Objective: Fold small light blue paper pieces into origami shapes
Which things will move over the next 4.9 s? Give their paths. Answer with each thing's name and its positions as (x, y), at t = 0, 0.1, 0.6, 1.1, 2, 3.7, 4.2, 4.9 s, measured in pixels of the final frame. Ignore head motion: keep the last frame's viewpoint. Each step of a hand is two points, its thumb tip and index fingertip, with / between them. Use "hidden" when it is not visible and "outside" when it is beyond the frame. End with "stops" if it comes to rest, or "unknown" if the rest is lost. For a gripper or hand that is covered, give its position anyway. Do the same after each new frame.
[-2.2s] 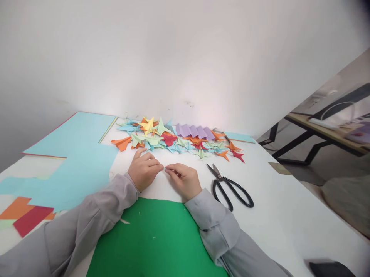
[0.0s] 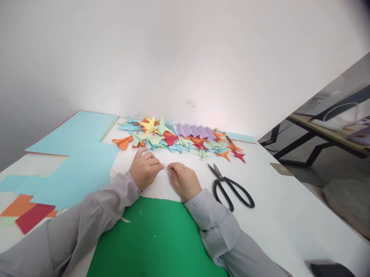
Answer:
small light blue folded paper: (165, 167) (165, 167) (166, 164) (158, 174) (156, 185) (158, 185) (160, 183) (159, 182)
left hand: (162, 165)/(163, 168) (162, 165)/(163, 168) (161, 163)/(164, 165) (167, 160)/(168, 158) (172, 167)/(169, 171) (172, 169)/(174, 175) (177, 174)/(175, 177) (170, 163)/(173, 176)

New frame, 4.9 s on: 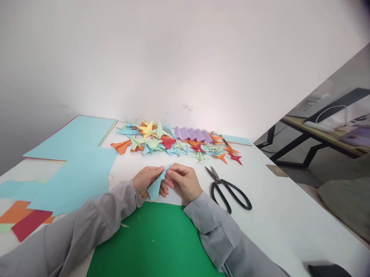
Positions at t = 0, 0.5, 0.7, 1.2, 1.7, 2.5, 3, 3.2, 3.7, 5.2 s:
left hand: (168, 167)/(171, 179) (171, 170)/(171, 182) (172, 170)/(171, 182) (171, 171)/(170, 183) (172, 171)/(169, 182) (172, 170)/(168, 181) (172, 174)/(170, 179) stops

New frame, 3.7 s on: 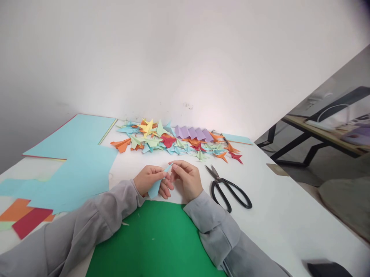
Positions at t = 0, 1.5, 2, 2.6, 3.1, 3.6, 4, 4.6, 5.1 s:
small light blue folded paper: (157, 185) (157, 185) (157, 184) (163, 170) (166, 169) (170, 172) (171, 171) (172, 180) (179, 184)
left hand: (172, 173)/(170, 178) (172, 174)/(169, 179) (173, 173)/(170, 180) (170, 172)/(171, 174) (172, 170)/(170, 175) (165, 164)/(165, 164) (171, 180)/(169, 161) (168, 174)/(170, 164) (169, 178)/(176, 171)
right hand: (172, 165)/(170, 167) (171, 164)/(169, 167) (173, 163)/(168, 167) (177, 160)/(173, 162) (173, 162)/(173, 168) (180, 157)/(179, 165) (180, 157)/(177, 164) (172, 163)/(165, 163) (171, 164)/(171, 165)

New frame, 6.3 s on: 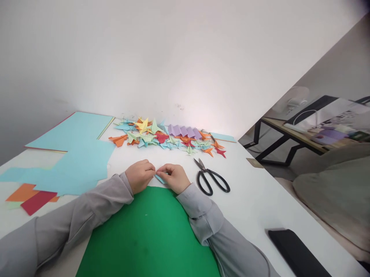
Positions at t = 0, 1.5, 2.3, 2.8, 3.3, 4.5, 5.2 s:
left hand: (154, 173)/(156, 177) (162, 181)/(163, 181) (160, 175)/(162, 178) (154, 180)/(162, 183) (153, 179)/(162, 181) (154, 180)/(163, 184) (156, 180)/(162, 185)
right hand: (157, 172)/(156, 173) (166, 178)/(165, 181) (165, 177)/(167, 179) (165, 177)/(167, 179) (165, 177)/(168, 179) (168, 176)/(169, 171) (168, 179)/(166, 173)

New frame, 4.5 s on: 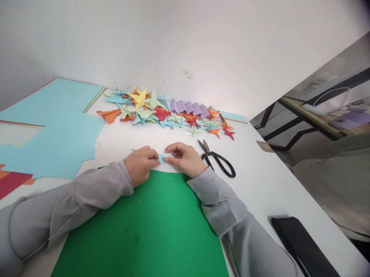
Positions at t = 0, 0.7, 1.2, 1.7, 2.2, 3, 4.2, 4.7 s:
left hand: (149, 163)/(159, 166) (151, 162)/(158, 167) (147, 161)/(156, 165) (149, 161)/(157, 164) (159, 161)/(156, 163) (159, 164)/(156, 160) (155, 156)/(156, 158) (154, 158)/(160, 155)
right hand: (165, 159)/(167, 153) (166, 161)/(163, 155) (159, 162)/(161, 153) (159, 161)/(159, 153) (166, 152)/(165, 152) (166, 159)/(160, 152) (163, 159)/(156, 152) (161, 155)/(159, 159)

